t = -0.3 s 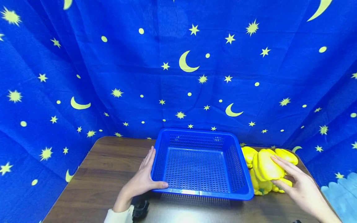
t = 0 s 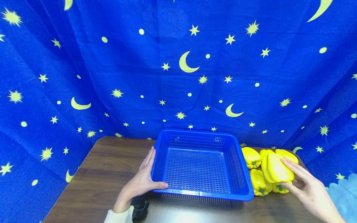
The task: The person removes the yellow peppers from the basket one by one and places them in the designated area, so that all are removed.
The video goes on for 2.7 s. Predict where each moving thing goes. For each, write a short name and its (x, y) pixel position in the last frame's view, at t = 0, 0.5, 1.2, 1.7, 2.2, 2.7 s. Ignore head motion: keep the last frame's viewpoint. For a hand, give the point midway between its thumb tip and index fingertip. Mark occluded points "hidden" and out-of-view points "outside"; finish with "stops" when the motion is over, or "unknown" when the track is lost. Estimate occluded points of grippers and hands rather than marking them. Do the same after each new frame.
yellow bell pepper: (277, 168) (291, 170) (302, 172) (305, 177) (302, 181) (301, 183)
right hand: (280, 171) (294, 173) (305, 173) (307, 176) (302, 181) (301, 182)

